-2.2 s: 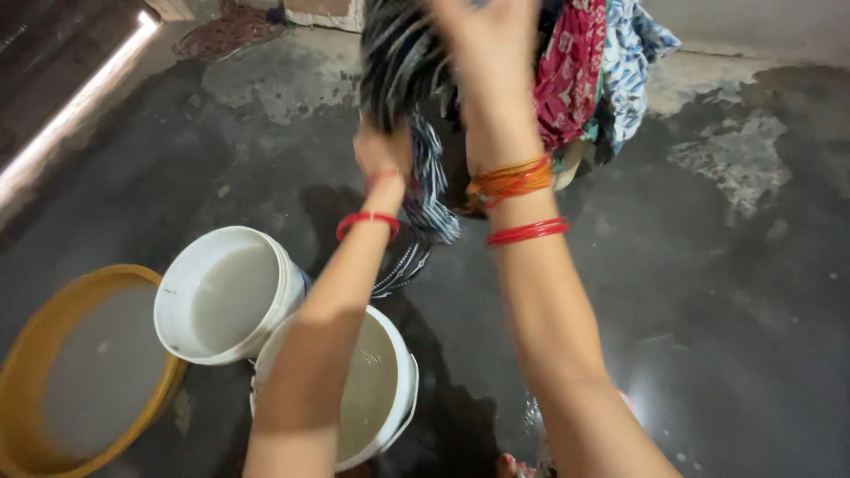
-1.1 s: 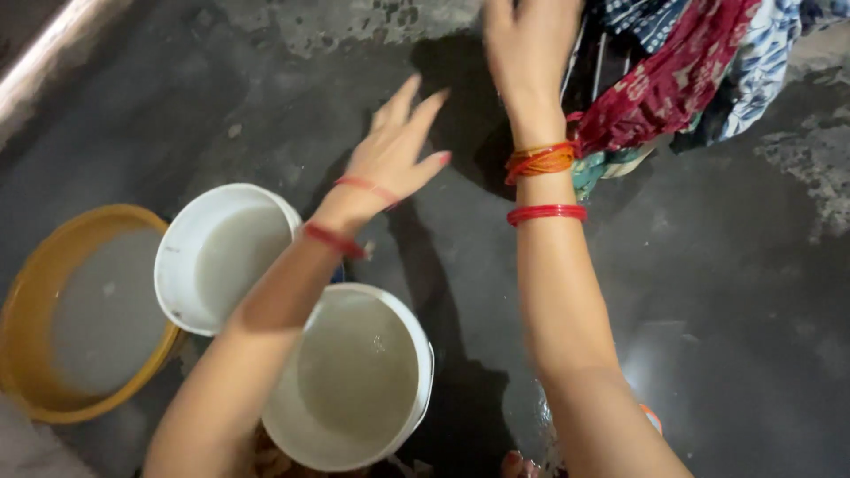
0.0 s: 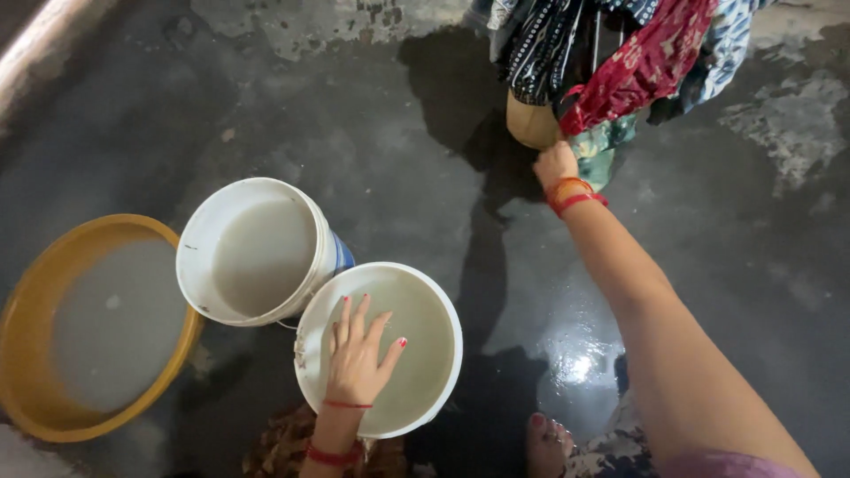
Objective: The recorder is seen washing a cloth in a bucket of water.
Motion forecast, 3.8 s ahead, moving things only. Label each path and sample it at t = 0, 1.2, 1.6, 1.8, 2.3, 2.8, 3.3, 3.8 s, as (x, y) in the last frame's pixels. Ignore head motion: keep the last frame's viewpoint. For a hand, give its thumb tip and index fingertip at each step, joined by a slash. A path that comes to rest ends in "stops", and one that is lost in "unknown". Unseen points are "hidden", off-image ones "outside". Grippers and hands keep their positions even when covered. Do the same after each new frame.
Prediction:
navy cloth with white pattern: (558, 37) (698, 55) (719, 37) outside outside outside outside outside
green patterned cloth: (598, 149) outside (641, 26) (568, 87) stops
right hand: (545, 172)/(548, 173) (706, 6)/outside (704, 21)/(740, 3) (666, 18)/outside outside (728, 6)/(760, 6) (521, 16)/outside (326, 303)/(292, 286)

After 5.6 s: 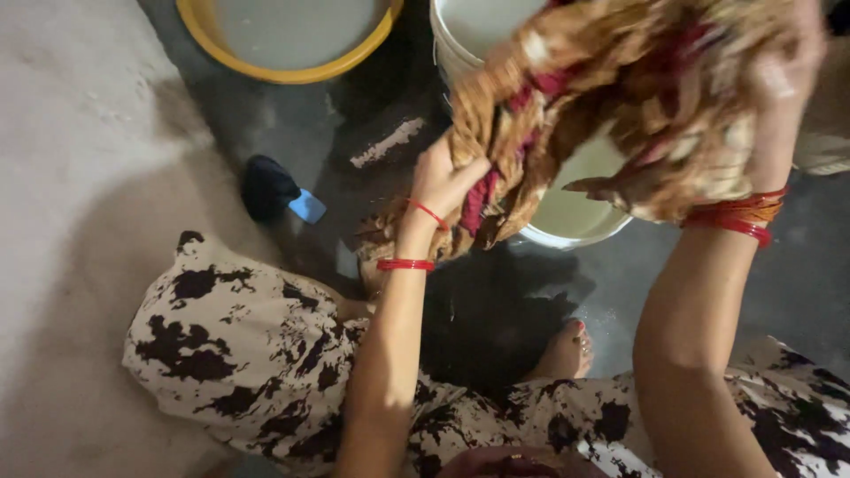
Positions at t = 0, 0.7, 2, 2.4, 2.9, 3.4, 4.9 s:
brown and maroon patterned cloth: (584, 106) (457, 175) (469, 175) (470, 170) (496, 165) (524, 151) (479, 174)
left hand: (489, 159)/(479, 131) (540, 159)/(530, 141) (554, 155)/(542, 145) (549, 164)/(542, 161) (555, 143)/(551, 134) (608, 77)/(601, 84) (550, 147)/(547, 144)

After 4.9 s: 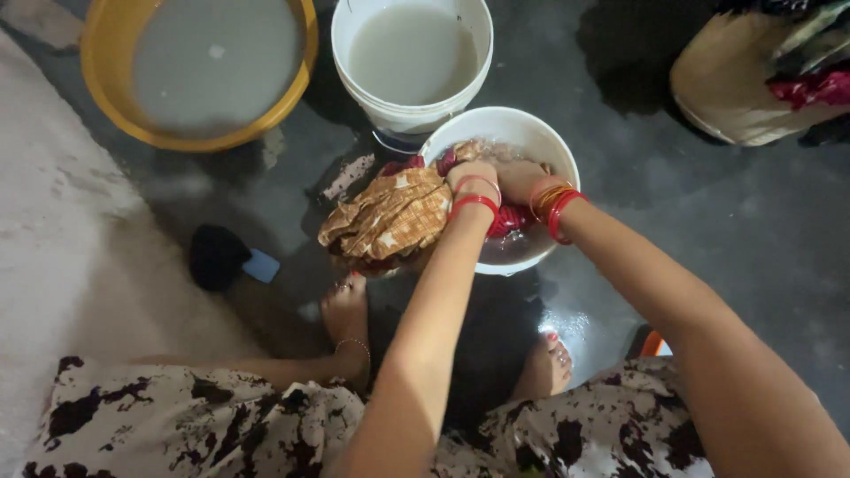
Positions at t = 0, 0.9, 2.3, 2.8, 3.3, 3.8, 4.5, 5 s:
brown and maroon patterned cloth: (422, 210) (410, 224) (423, 225) (423, 223) (427, 222) (423, 227) (423, 220) (413, 215)
left hand: (487, 174)/(485, 171) (460, 147)/(492, 141) (481, 174)/(506, 163) (486, 165)/(506, 153) (492, 154)/(517, 145) (485, 159)/(513, 147) (486, 152)/(509, 147) (473, 157)/(508, 140)
right hand: (495, 185)/(495, 175) (454, 144)/(477, 154) (457, 229)/(486, 232) (457, 211)/(474, 212) (485, 134)/(504, 147) (470, 166)/(497, 176) (476, 137)/(495, 150) (455, 181)/(477, 184)

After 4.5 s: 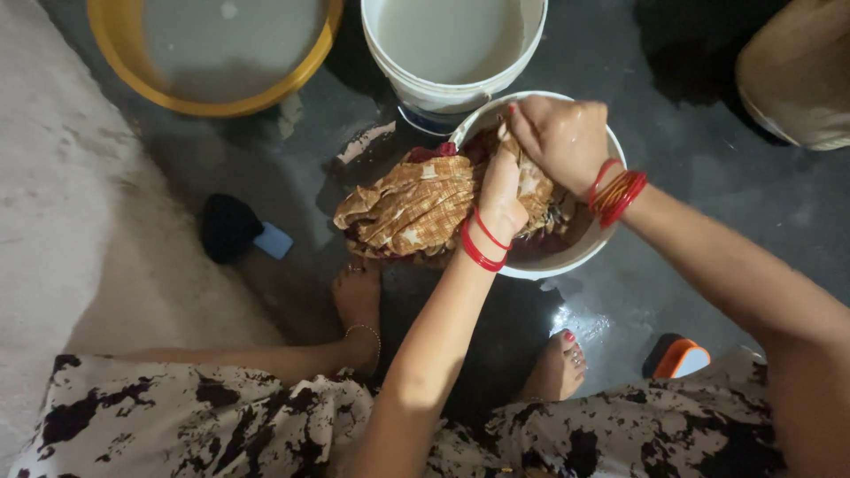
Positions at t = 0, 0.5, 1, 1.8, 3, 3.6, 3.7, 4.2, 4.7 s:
brown and maroon patterned cloth: (445, 199) (435, 194) (435, 196) (433, 202) (444, 196) (442, 189) (443, 187) (435, 188) (425, 189)
left hand: (515, 127)/(538, 121) (501, 132)/(539, 114) (551, 170)/(549, 132) (508, 130)/(538, 118) (529, 152)/(523, 144) (538, 145)/(517, 127) (537, 119)/(510, 110) (484, 102)/(512, 109) (476, 113)/(510, 103)
right hand: (509, 111)/(528, 125) (485, 159)/(509, 162) (473, 193)/(505, 199) (491, 130)/(512, 135) (542, 191)/(553, 193) (554, 160)/(544, 154) (559, 131)/(551, 127) (542, 137)/(538, 106) (471, 137)/(505, 144)

